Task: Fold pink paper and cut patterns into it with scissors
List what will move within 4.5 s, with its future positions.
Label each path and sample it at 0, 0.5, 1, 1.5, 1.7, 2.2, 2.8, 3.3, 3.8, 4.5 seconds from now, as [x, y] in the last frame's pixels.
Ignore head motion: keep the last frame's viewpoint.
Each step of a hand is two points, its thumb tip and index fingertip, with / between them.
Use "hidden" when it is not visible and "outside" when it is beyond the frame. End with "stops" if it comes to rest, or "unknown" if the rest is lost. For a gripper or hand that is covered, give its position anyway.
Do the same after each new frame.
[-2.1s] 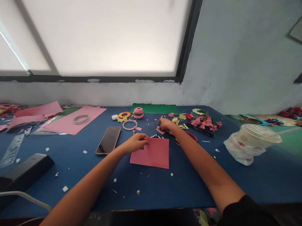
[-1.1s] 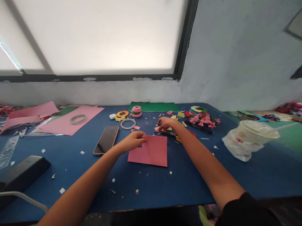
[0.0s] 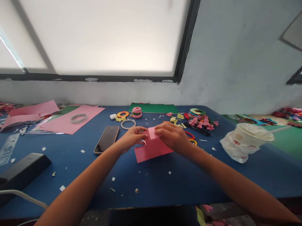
pink paper sheet: [152, 148] [153, 147] [153, 145] [153, 143] [156, 140] [156, 137] [156, 138] [164, 148] [166, 145] [166, 138]
small pink paper square: [153, 133] [153, 136] [153, 137] [153, 135] [153, 134] hidden hidden [156, 137] [151, 140] [143, 135]
left hand: [151, 136]/[150, 132] [150, 131]/[153, 129] [154, 133]/[156, 130] [153, 132]/[154, 126] [152, 131]/[153, 125] [150, 126]/[149, 120] [151, 128]/[150, 121] [154, 141]/[157, 135] [161, 148]/[161, 147] [154, 139]/[154, 138]
right hand: [159, 134]/[155, 136] [159, 142]/[155, 142] [160, 141]/[154, 141] [157, 142]/[156, 135] [164, 129]/[169, 115] [159, 136]/[158, 132] [160, 136]/[158, 133] [166, 142]/[169, 144] [162, 143]/[167, 145] [168, 134]/[168, 134]

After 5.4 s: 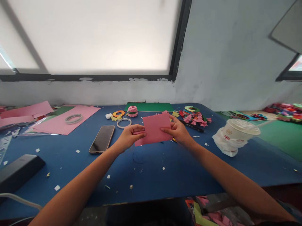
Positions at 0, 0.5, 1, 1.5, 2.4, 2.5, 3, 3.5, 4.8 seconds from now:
pink paper sheet: [154, 129] [151, 152] [150, 154] [150, 154] [157, 153] [157, 153] [155, 153] [153, 152] [153, 138]
small pink paper square: [139, 132] [145, 137] stops
left hand: [148, 135]/[147, 130] [143, 147]/[147, 145] [143, 149]/[149, 151] [143, 152]/[147, 155] [153, 160]/[158, 159] [154, 161]/[158, 159] [156, 153]/[147, 157] [150, 157]/[151, 150] [148, 139]/[145, 134]
right hand: [162, 129]/[164, 115] [157, 145]/[157, 145] [162, 149]/[156, 149] [165, 155]/[157, 153] [166, 156]/[158, 154] [165, 156]/[157, 154] [160, 151]/[156, 149] [162, 156]/[162, 148] [162, 140]/[167, 138]

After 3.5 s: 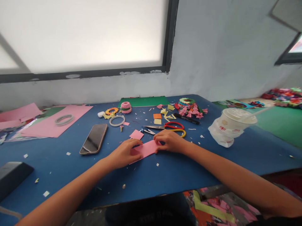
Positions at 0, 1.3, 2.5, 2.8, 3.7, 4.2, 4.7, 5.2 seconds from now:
pink paper sheet: [145, 150] [144, 136] [148, 133] [151, 136] [148, 135] [149, 159] [151, 162] [152, 165]
left hand: [142, 156]/[144, 148] [138, 138]/[136, 133] [132, 129]/[141, 129] [140, 136]/[145, 132] [136, 136]/[141, 130] [145, 144]/[145, 153] [143, 153]/[143, 151] [141, 152]/[143, 153]
right hand: [156, 153]/[155, 145] [154, 137]/[159, 135] [155, 134]/[152, 131] [156, 136]/[151, 134] [151, 138]/[146, 135] [151, 144]/[148, 141] [150, 149]/[149, 149] [152, 148]/[150, 150]

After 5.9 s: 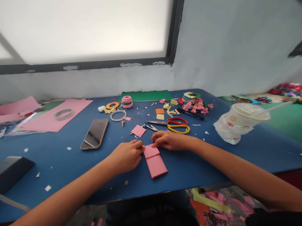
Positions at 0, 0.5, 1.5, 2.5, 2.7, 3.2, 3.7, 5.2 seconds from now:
pink paper sheet: [155, 161] [156, 163] [154, 162] [159, 168] [157, 169] [150, 130] [151, 132] [154, 132]
small pink paper square: [138, 131] [138, 131] [138, 131] [138, 131] [138, 131] [138, 131] [145, 129] [151, 130]
left hand: [141, 154]/[144, 153] [150, 158]/[154, 153] [149, 159]/[147, 148] [153, 172]/[157, 169] [152, 168]/[156, 158] [141, 130]/[137, 129] [147, 128]/[141, 129] [151, 131]/[153, 134]
right hand: [158, 145]/[153, 149] [156, 153]/[147, 148] [155, 159]/[151, 146] [166, 172]/[156, 164] [165, 174]/[157, 160] [153, 132]/[150, 129] [156, 131]/[150, 126] [158, 135]/[152, 122]

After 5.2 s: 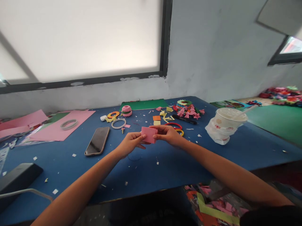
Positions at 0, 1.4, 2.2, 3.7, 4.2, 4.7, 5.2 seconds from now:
pink paper sheet: [150, 136] [151, 131] [157, 146] [156, 141] stops
small pink paper square: [147, 134] [139, 130] [147, 140] [147, 133] stops
left hand: [147, 135]/[150, 138] [142, 129]/[145, 132] [151, 148]/[152, 143] [145, 131]/[144, 132] [145, 131]/[144, 132] [145, 131]/[143, 132] [149, 138]/[143, 125]
right hand: [153, 138]/[148, 127] [151, 137]/[149, 137] [152, 139]/[152, 141] [153, 131]/[151, 136] stops

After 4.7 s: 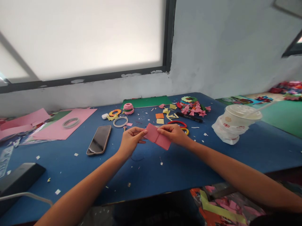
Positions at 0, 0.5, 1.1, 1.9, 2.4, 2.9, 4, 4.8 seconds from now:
pink paper sheet: [161, 140] [161, 140] [156, 136] [153, 132] [154, 134] [158, 151] [165, 160] [164, 159]
small pink paper square: [152, 132] [150, 132] [135, 128] [132, 127] [131, 126] [136, 128] [154, 137] [153, 139]
left hand: [148, 130]/[146, 132] [152, 138]/[146, 123] [142, 128]/[145, 127] [146, 131]/[144, 128] [144, 129]/[142, 126] [147, 137]/[147, 135] [152, 141]/[156, 135] [150, 135]/[155, 136]
right hand: [158, 130]/[157, 135] [157, 131]/[156, 135] [157, 134]/[153, 133] [153, 144]/[153, 124] [161, 131]/[154, 127] [158, 130]/[156, 124] [159, 132]/[157, 131] [157, 134]/[155, 135]

